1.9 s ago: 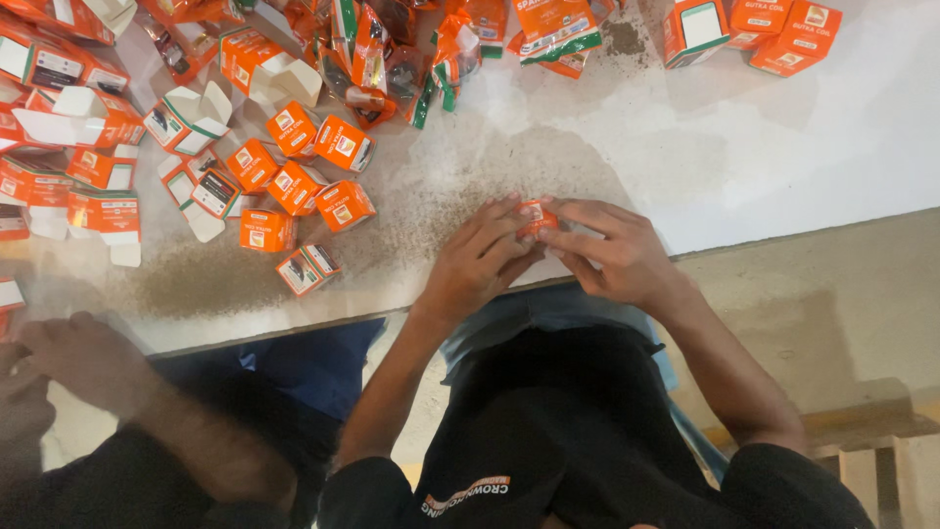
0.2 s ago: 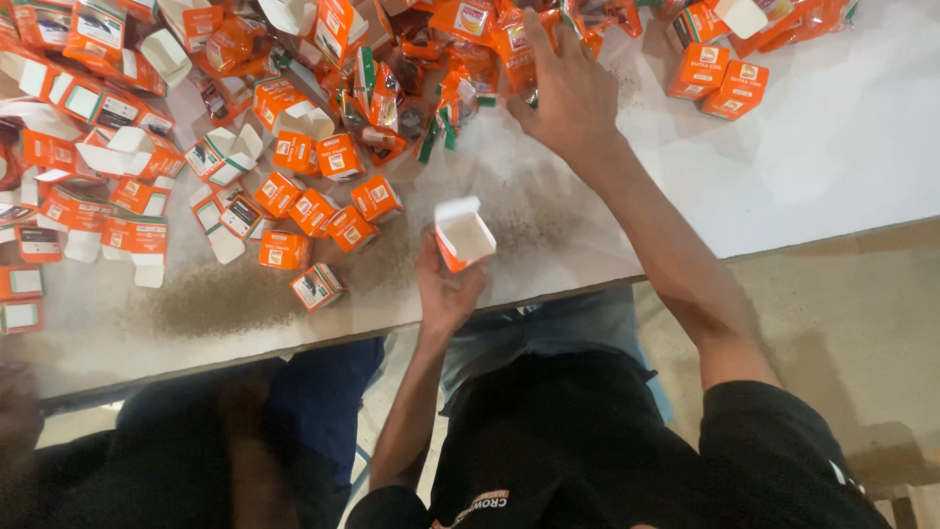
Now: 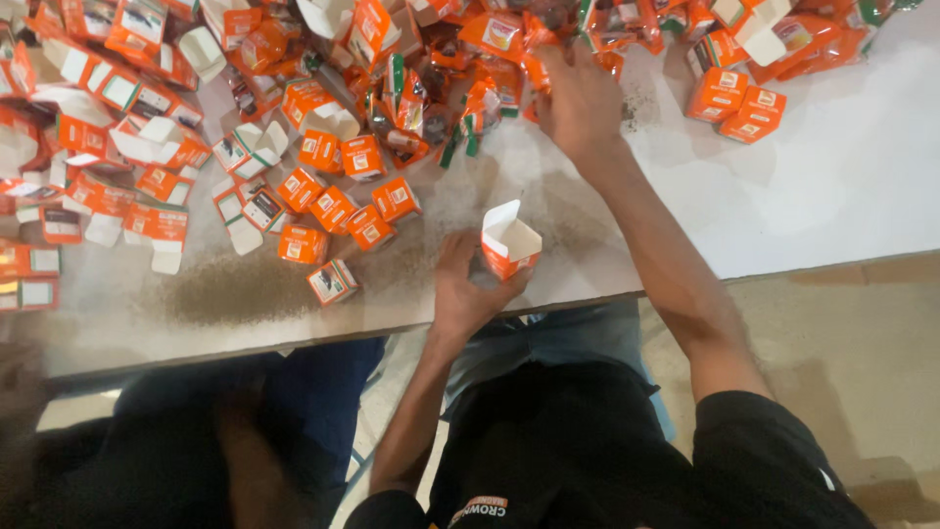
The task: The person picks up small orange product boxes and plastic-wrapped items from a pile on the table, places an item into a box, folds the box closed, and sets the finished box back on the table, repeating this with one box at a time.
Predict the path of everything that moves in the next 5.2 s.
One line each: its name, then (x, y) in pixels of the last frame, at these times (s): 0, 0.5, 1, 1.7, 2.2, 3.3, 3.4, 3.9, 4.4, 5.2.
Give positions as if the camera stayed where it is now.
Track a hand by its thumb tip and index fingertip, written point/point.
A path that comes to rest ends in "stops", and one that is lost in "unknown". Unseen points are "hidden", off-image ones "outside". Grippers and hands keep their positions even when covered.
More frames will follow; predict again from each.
small orange product box: (510, 244) (540, 246) (536, 242) (536, 242) (533, 245) (533, 233) (535, 233) (536, 254) (533, 250) (542, 242)
orange plastic-wrapped item: (545, 68) (561, 244) (544, 243) (544, 243) (539, 255) hidden hidden hidden hidden hidden
left hand: (521, 269)/(490, 235) (540, 271)/(521, 233) (529, 278)/(522, 235) (550, 282)/(530, 241) (548, 279)/(523, 237) (530, 267)/(526, 231) (528, 275)/(528, 232) (530, 274)/(518, 258) (530, 278)/(526, 259) (540, 279)/(523, 260)
right hand: (537, 88)/(543, 34) (573, 254)/(572, 220) (531, 302)/(553, 223) (547, 257)/(551, 244) (537, 293)/(543, 236) (540, 280)/(540, 239) (537, 278)/(537, 242) (542, 278)/(552, 276) (543, 275)/(536, 258) (565, 291)/(536, 274)

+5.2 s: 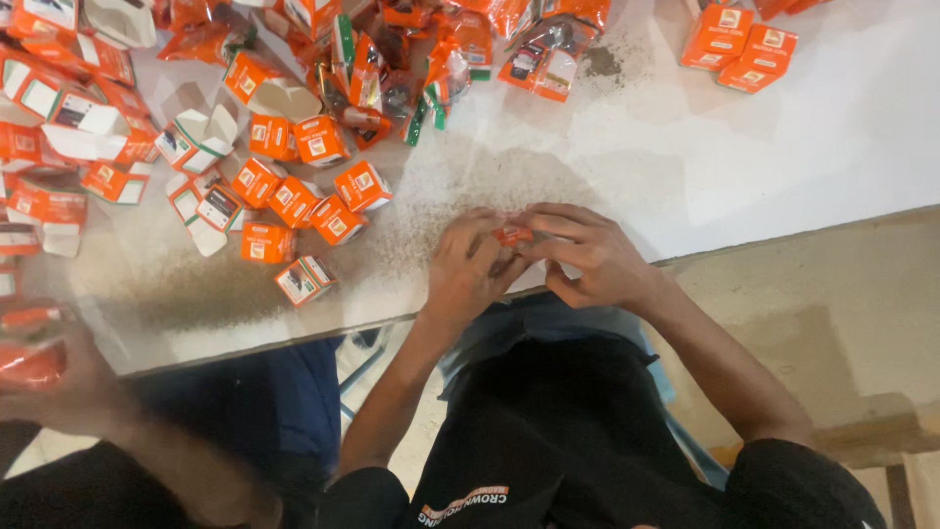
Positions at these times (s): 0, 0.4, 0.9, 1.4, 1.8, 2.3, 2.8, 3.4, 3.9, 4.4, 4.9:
small orange product box: (513, 234) (349, 227) stops
small orange product box: hidden hidden hidden outside (535, 203) (541, 226) (537, 220) (535, 211) (533, 212) (529, 221) (530, 226)
orange plastic-wrapped item: hidden hidden (587, 108) (590, 175) (626, 205) (553, 229) (540, 219) (535, 215) hidden hidden hidden
left hand: (529, 252)/(509, 234) (459, 245)/(476, 215) (493, 208)/(500, 175) outside (537, 234)/(523, 172) (540, 253)/(529, 192) (545, 247)/(527, 188) (543, 235)/(506, 192) (536, 243)/(532, 215) (521, 237)/(516, 232) (525, 247)/(524, 239)
right hand: (555, 263)/(523, 249) (634, 50)/outside (606, 108)/(615, 99) (603, 186)/(608, 152) (619, 236)/(668, 181) (548, 281)/(548, 217) (539, 237)/(549, 210) (545, 250)/(540, 206) (541, 243)/(538, 208) (544, 238)/(561, 235) (544, 254)/(549, 230)

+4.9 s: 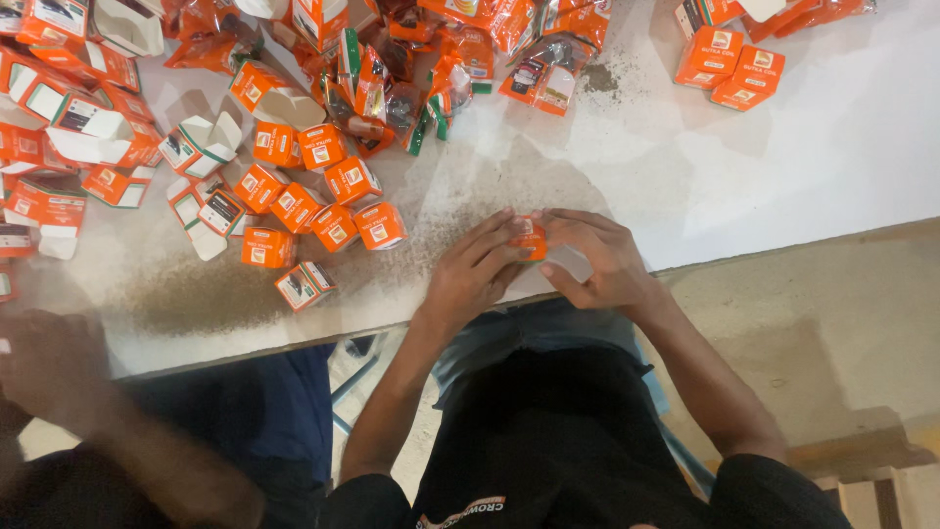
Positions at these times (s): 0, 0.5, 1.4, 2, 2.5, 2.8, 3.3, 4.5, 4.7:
small orange product box: (529, 237) (527, 235) hidden hidden (392, 184) stops
small orange product box: hidden hidden hidden (443, 103) (564, 213) (569, 209) (583, 205) (573, 221) (581, 218)
orange plastic-wrapped item: (446, 85) (446, 85) (430, 75) (597, 221) (573, 215) (570, 213) (591, 204) (569, 220) (574, 220)
left hand: (523, 258)/(522, 250) (526, 263)/(519, 252) (420, 102)/(407, 67) (447, 129)/(413, 42) (573, 241)/(562, 168) (580, 237)/(570, 169) (585, 240)/(571, 182) (586, 249)/(572, 196) (587, 245)/(572, 196)
right hand: (542, 265)/(547, 241) (547, 251)/(541, 242) (421, 107)/(406, 71) (586, 238)/(609, 189) (571, 238)/(571, 215) (579, 233)/(579, 215) (582, 222)/(629, 163) (580, 229)/(587, 221) (609, 233)/(594, 205)

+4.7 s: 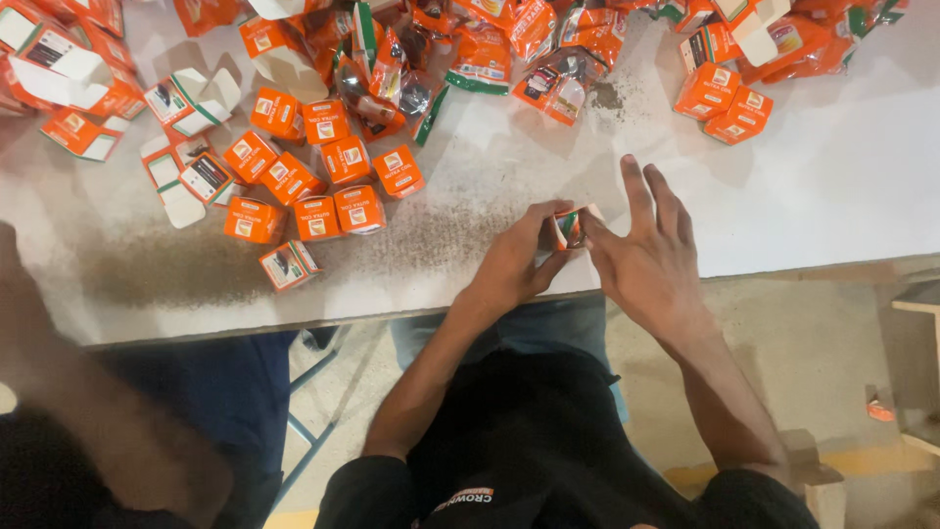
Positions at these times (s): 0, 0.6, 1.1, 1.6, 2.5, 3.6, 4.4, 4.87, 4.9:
small orange product box: (571, 228) (570, 218) (554, 216) (551, 231) (549, 228) (551, 222) (395, 207) stops
small orange product box: hidden hidden hidden hidden hidden hidden (486, 231) (495, 216) (496, 215)
orange plastic-wrapped item: (571, 228) (562, 219) (546, 221) hidden hidden hidden hidden hidden hidden
left hand: (572, 255)/(565, 205) (562, 241)/(538, 196) (538, 241)/(536, 208) (521, 246)/(540, 230) (521, 262)/(524, 250) (539, 245)/(526, 240) (502, 247)/(477, 194) stops
right hand: (597, 245)/(585, 216) (551, 263)/(560, 217) (551, 246)/(559, 209) (551, 249)/(558, 245) (545, 253)/(546, 239) (554, 262)/(538, 240) (503, 257)/(506, 239) (554, 109)/(553, 72) (560, 109)/(557, 78)

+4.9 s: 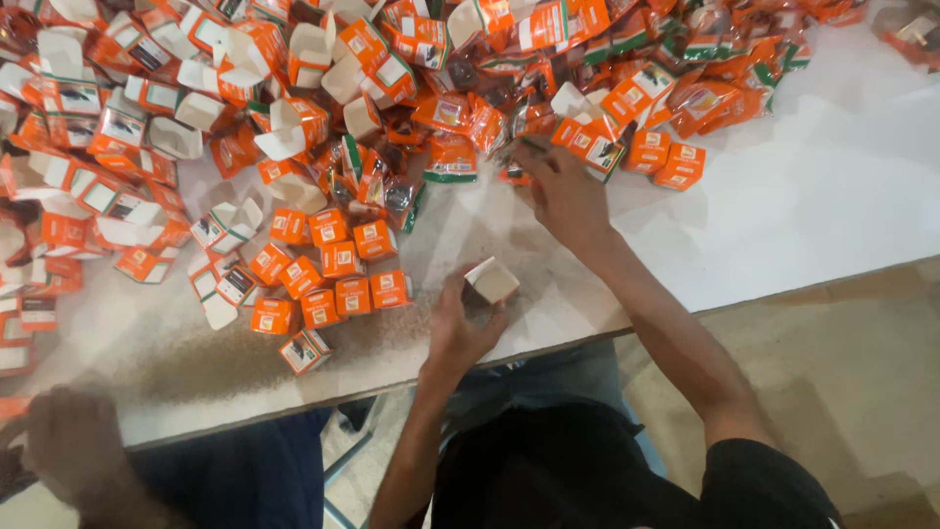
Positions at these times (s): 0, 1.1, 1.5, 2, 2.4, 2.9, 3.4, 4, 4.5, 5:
small orange product box: (491, 282) (510, 281) (513, 285) (510, 279) (506, 272) (507, 274) (509, 278) (509, 288) (504, 280) (504, 282)
orange plastic-wrapped item: (514, 159) (517, 291) (510, 288) (508, 284) (505, 279) hidden hidden hidden hidden hidden
left hand: (503, 304)/(476, 263) (516, 316)/(505, 257) (519, 316)/(509, 261) (522, 316)/(501, 262) (507, 299)/(488, 256) (503, 304)/(496, 267) (503, 308)/(506, 289) (509, 310)/(505, 300) stops
right hand: (534, 183)/(525, 159) (551, 316)/(517, 283) (529, 297)/(526, 289) (516, 317)/(514, 280) (528, 298)/(519, 263) (525, 305)/(512, 284) (518, 308)/(519, 294) (521, 308)/(511, 282) (519, 296)/(510, 284) (515, 299)/(511, 288)

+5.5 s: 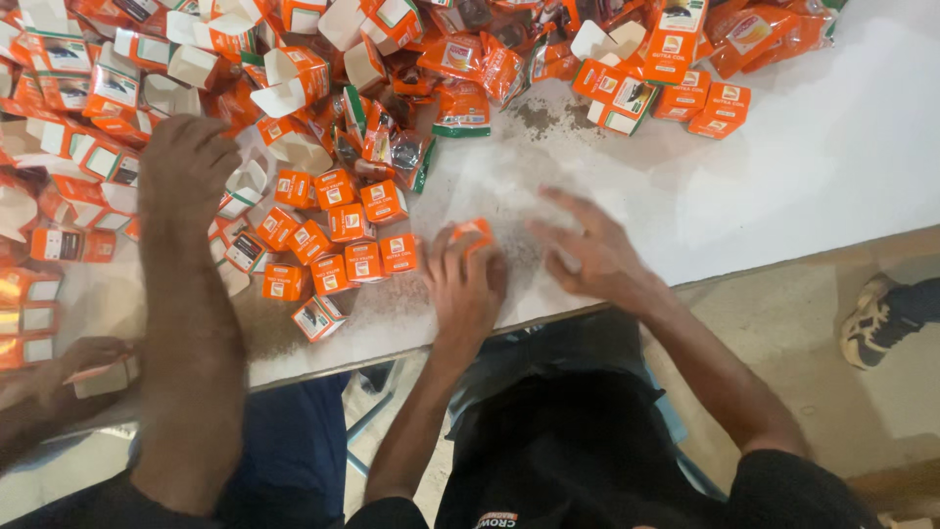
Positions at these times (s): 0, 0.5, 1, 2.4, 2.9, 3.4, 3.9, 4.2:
small orange product box: (472, 237) (421, 203) stops
small orange product box: (292, 81) (495, 247) (487, 261) (533, 246) (530, 240) (527, 244) (525, 241) (527, 258)
orange plastic-wrapped item: hidden hidden (511, 55) (532, 252) (531, 246) (528, 255) hidden hidden
left hand: (498, 259)/(491, 249) (538, 273)/(469, 209) (526, 284)/(475, 240) (552, 279)/(519, 215) (531, 269)/(511, 228) (530, 274)/(514, 234) (519, 278)/(520, 245) (519, 282)/(505, 283)
right hand: (554, 252)/(533, 227) (523, 248)/(513, 218) (493, 111)/(487, 50) (547, 262)/(545, 239) (545, 264)/(557, 225) (541, 272)/(537, 243) (540, 284)/(525, 255) (541, 277)/(549, 275)

